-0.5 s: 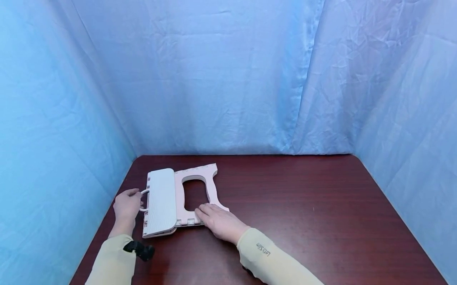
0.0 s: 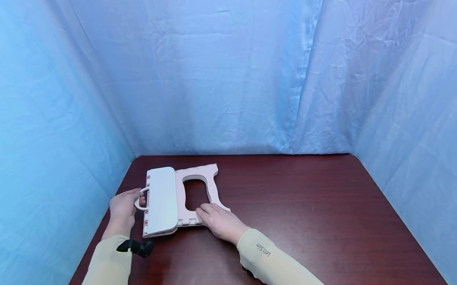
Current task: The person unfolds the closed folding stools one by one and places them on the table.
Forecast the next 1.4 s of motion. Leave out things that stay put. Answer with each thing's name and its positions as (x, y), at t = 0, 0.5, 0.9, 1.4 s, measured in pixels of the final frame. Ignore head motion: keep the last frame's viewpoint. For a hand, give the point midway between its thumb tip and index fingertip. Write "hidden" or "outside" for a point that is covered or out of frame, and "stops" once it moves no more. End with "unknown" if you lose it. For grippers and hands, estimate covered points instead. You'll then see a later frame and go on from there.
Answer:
pink and white folding stool: (179, 199) (181, 195) (182, 192) (184, 188)
left hand: (141, 190) (141, 180) (142, 176) (145, 171)

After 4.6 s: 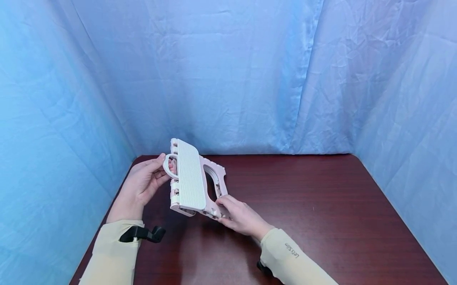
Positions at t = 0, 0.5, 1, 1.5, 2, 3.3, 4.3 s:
pink and white folding stool: (199, 182) (200, 181) (203, 180) (204, 179) (206, 179) (211, 178) (217, 177)
left hand: (170, 157) (173, 155) (178, 153) (180, 151) (182, 151) (192, 149) (200, 147)

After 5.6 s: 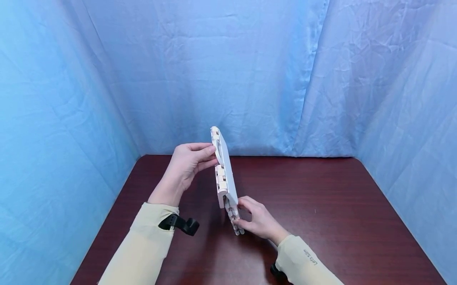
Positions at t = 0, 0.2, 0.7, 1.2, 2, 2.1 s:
left hand: (217, 146) (218, 147) (220, 147) (218, 148) (214, 176) (218, 184)

